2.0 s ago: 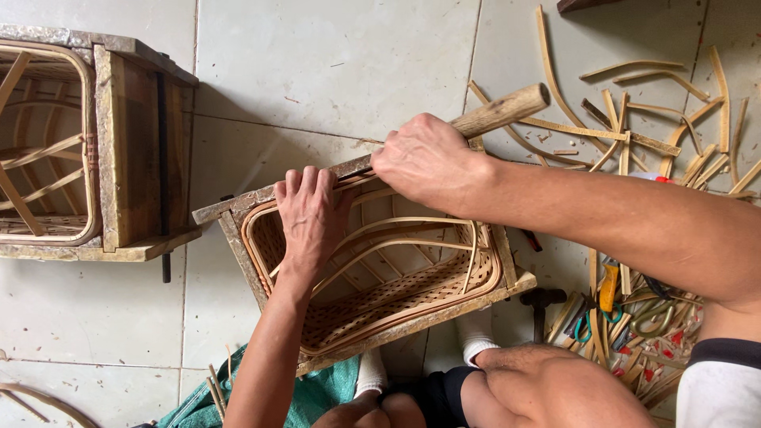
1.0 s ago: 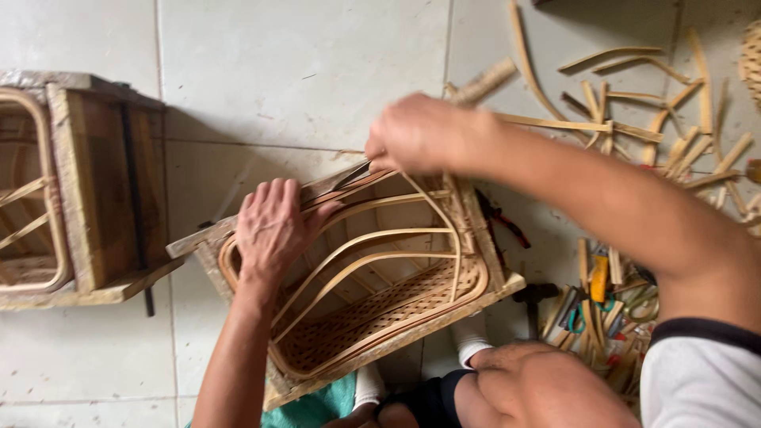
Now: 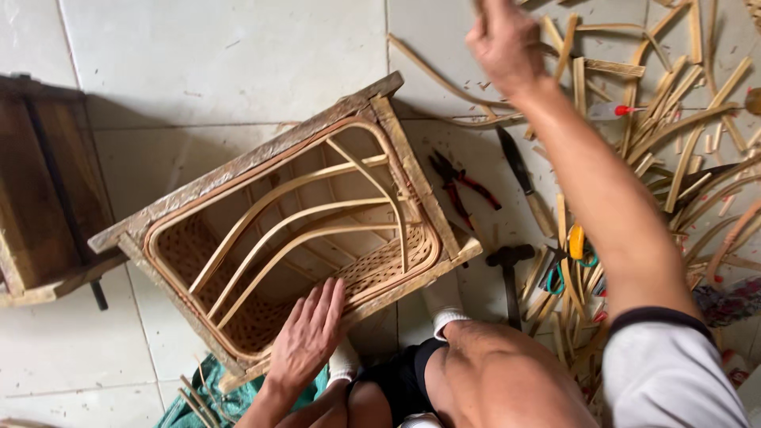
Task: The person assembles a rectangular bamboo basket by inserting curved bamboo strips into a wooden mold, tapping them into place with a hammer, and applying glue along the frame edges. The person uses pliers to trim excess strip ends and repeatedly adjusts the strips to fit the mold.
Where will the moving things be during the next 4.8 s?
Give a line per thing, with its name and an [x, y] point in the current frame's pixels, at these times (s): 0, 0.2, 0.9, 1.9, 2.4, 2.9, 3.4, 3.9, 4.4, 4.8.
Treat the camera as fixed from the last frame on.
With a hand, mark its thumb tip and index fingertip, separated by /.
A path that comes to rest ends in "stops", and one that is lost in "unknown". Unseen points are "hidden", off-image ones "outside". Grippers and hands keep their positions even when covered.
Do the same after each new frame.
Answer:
wooden mold with woven basket: [291, 238] [291, 232] [287, 233] [290, 225] [290, 219] [289, 219] [278, 233] [278, 238] [293, 230] [291, 229]
knife with wooden handle: [524, 181] [524, 181] [524, 181] [561, 177] [472, 279] [459, 273] [587, 152] [559, 172] stops
slightly bent bamboo strip: [485, 24] [496, 124] [381, 195] [527, 234] stops
thin curved bamboo strip: [493, 121] [493, 121] [493, 121] [493, 121] [493, 121] [493, 121] [493, 121] [489, 123] [440, 169] [367, 198]
left hand: [350, 327]/[337, 281] [347, 317]/[337, 284] [349, 316]/[343, 289] [347, 300]/[344, 278] [346, 292]/[343, 278] [357, 303]/[340, 271] [348, 317]/[341, 289] [344, 321]/[335, 291] [353, 315]/[348, 287] [355, 317]/[352, 287]
right hand: [473, 16]/[473, 17] [517, 14]/[499, 53] [366, 143]/[354, 110] [536, 166]/[536, 175] [455, 292]/[409, 266] [447, 276]/[401, 268] [573, 156]/[579, 123] [452, 117]/[445, 104] [435, 124]/[435, 86] [343, 164]/[336, 132]

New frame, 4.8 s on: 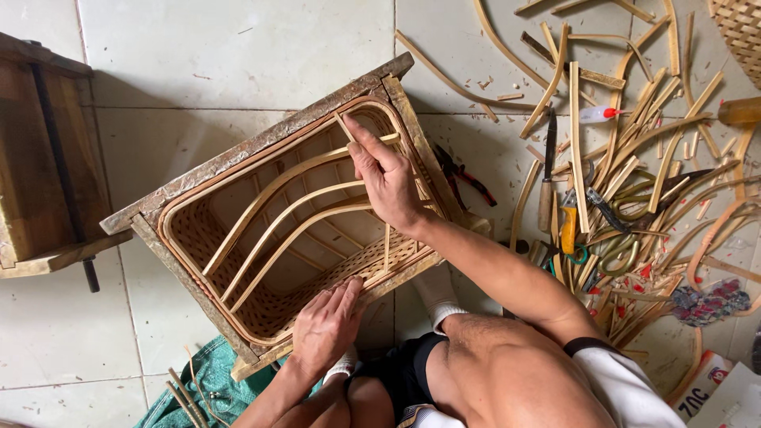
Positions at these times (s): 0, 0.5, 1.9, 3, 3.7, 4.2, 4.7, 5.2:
wooden mold with woven basket: [297, 220] [299, 224] [308, 228] [317, 219] [311, 225] [297, 239] [286, 237] [286, 237]
tan curved bamboo strip: [554, 83] [554, 83] [588, 13] [334, 214] [341, 224] [336, 238] [347, 194] [347, 194]
pale bamboo strip: [551, 44] [551, 44] [551, 44] [551, 44] [551, 44] [551, 44] [565, 58] [603, 27]
left hand: [358, 309]/[357, 278] [368, 314]/[360, 276] [268, 194]/[234, 152] [346, 333]/[332, 292] [272, 187]/[284, 153] [251, 187]/[272, 162] [260, 267]/[243, 236] [296, 302]/[285, 277]
right hand: [354, 154]/[348, 123] [342, 170]/[332, 144] outside/[580, 1] [316, 197]/[306, 165] [313, 205]/[302, 175] [295, 218]/[285, 186] [546, 40]/[555, 33] outside

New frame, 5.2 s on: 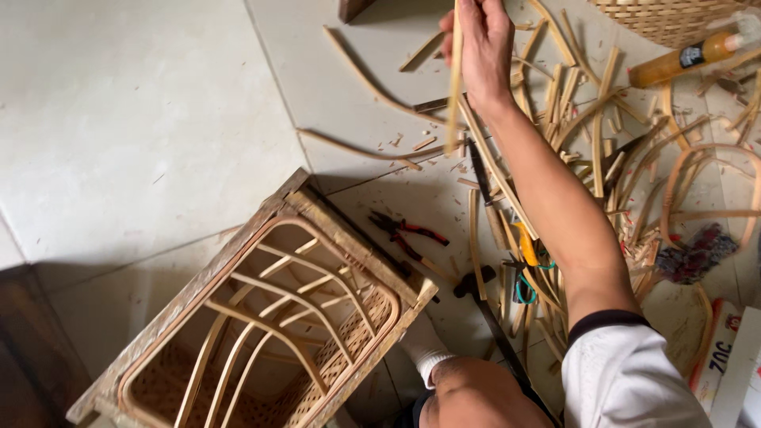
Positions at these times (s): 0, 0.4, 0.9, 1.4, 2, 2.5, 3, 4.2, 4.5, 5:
wooden mold with woven basket: [256, 333] [270, 290] [261, 300] [279, 305] [267, 314] [267, 314] [278, 303] stops
pale bamboo strip: [455, 71] [242, 321] [238, 328] [264, 335] [244, 340] stops
wide curved bamboo strip: [422, 50] [422, 50] [422, 50] [422, 50] [422, 50] [422, 50] [355, 106] [296, 276] [457, 161] [457, 161]
wide brown bamboo strip: [440, 105] [440, 105] [440, 105] [440, 105] [440, 105] [440, 105] [440, 105] [440, 105] [441, 98] [399, 131]
left hand: [285, 390]/[266, 371] [313, 414]/[292, 391] [312, 403]/[284, 378] [174, 336]/[187, 297] [222, 377]/[206, 359] [274, 406]/[258, 392] [304, 426]/[288, 412] [315, 421]/[290, 406] [306, 416]/[284, 405] [304, 427]/[281, 410]
right hand: outside/[450, 3] [218, 304]/[196, 275] [215, 307]/[193, 286] [220, 322]/[202, 306] [402, 107]/[386, 91] [405, 97]/[399, 80] [361, 56]/[357, 50] [251, 263]/[229, 232] [427, 119]/[426, 99] [388, 57]/[391, 35]

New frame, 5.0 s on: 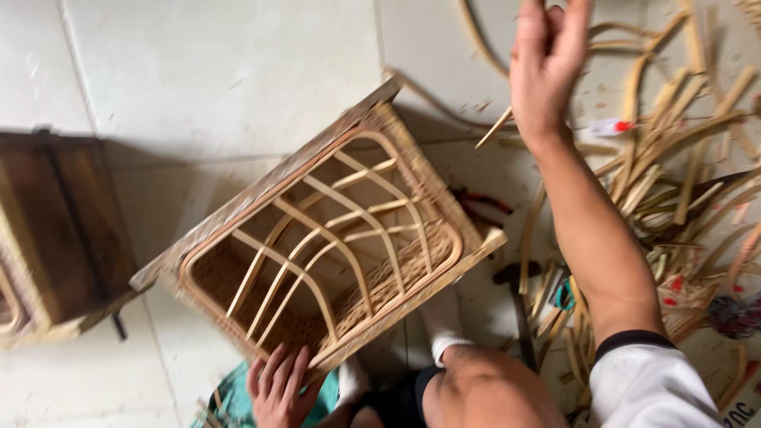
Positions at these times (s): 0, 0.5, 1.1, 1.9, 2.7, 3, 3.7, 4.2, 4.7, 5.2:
wooden mold with woven basket: [321, 244] [330, 230] [335, 233] [336, 233] [310, 234] [320, 235] [326, 216] [327, 214] [329, 214] [322, 220]
dark hammer: [521, 303] [521, 303] [521, 303] [521, 303] [523, 288] [524, 279] [401, 363] [362, 339] [347, 343] [409, 317]
wide brown bamboo strip: [517, 101] [276, 284] [267, 292] [285, 296] [271, 287] stops
left hand: [318, 369]/[302, 348] [329, 361]/[314, 341] [224, 253]/[197, 227] [207, 248]/[223, 223] [308, 368]/[309, 350] [293, 359]/[244, 346] [302, 346]/[234, 307] [297, 342]/[235, 305] [265, 329]/[233, 298] [319, 363]/[311, 346]
right hand: [534, 10]/outside [261, 254]/[249, 225] [247, 263]/[231, 234] [249, 265]/[236, 233] [509, 300]/[529, 281] [509, 288]/[524, 269] [392, 363]/[362, 341] [360, 356]/[332, 331] [342, 364]/[314, 336] [399, 331]/[377, 308]

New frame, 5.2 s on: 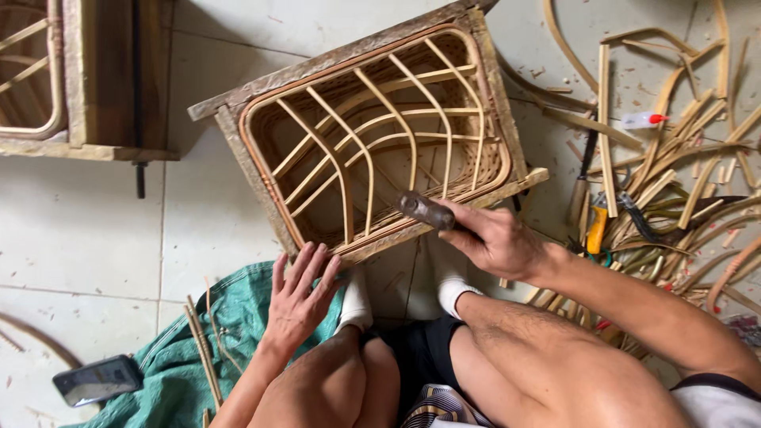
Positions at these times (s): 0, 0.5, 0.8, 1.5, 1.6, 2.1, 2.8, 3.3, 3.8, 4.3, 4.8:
wooden mold with woven basket: [373, 140] [361, 151] [356, 157] [364, 168] [367, 162] [375, 169] [363, 133] [372, 148] [383, 149] [383, 143] [381, 141]
dark hammer: [458, 224] [489, 245] [505, 241] [530, 177] [525, 142] [392, 86] [363, 71] [281, 106] [272, 146] [320, 236] [318, 230]
left hand: [334, 281]/[337, 255] [332, 279]/[342, 249] [328, 284]/[354, 253] [349, 283]/[353, 247] [341, 277]/[341, 242] [262, 155]/[251, 98] [263, 182]/[219, 149] [301, 237]/[269, 204] [313, 259]/[288, 232] [264, 265]/[291, 245] [256, 259]/[285, 236]
right hand: [443, 238]/[434, 203] [478, 258]/[473, 221] [492, 246]/[492, 209] [527, 176]/[513, 175] [516, 145]/[505, 148] [381, 90]/[368, 55] [354, 77]/[337, 37] [271, 111]/[251, 71] [266, 152]/[248, 116] [310, 252]/[293, 215] [311, 244]/[294, 207]

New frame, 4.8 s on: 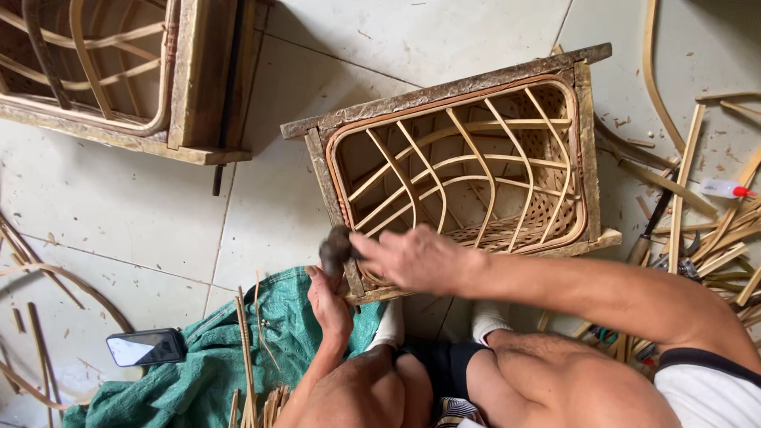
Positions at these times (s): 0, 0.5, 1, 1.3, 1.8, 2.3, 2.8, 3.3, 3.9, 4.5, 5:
wooden mold with woven basket: [452, 176] [452, 184] [438, 192] [418, 192] [420, 193] [431, 192] [421, 190] [414, 189] [438, 186] [410, 119] [437, 126]
dark hammer: [373, 253] [395, 314] [486, 308] [610, 300] [591, 298] [572, 311] [599, 230] [571, 111] [502, 115] [575, 45] [593, 178]
left hand: [307, 267]/[334, 246] [302, 274]/[325, 247] [373, 317]/[359, 279] [363, 315]/[363, 286] [358, 309]/[359, 286] [367, 309]/[365, 288] [355, 305]/[353, 281] [347, 307]/[346, 280] [366, 296]/[366, 267] [300, 190]/[259, 160] [362, 179]/[327, 141]
right hand: [370, 271]/[359, 233] [390, 335]/[377, 294] [479, 322]/[474, 288] [589, 300]/[591, 291] [573, 298]/[577, 284] [555, 310]/[556, 287] [586, 239]/[577, 237] [566, 107]/[552, 103] [496, 123]/[485, 99] [562, 48]/[572, 41] [581, 176]/[577, 179]

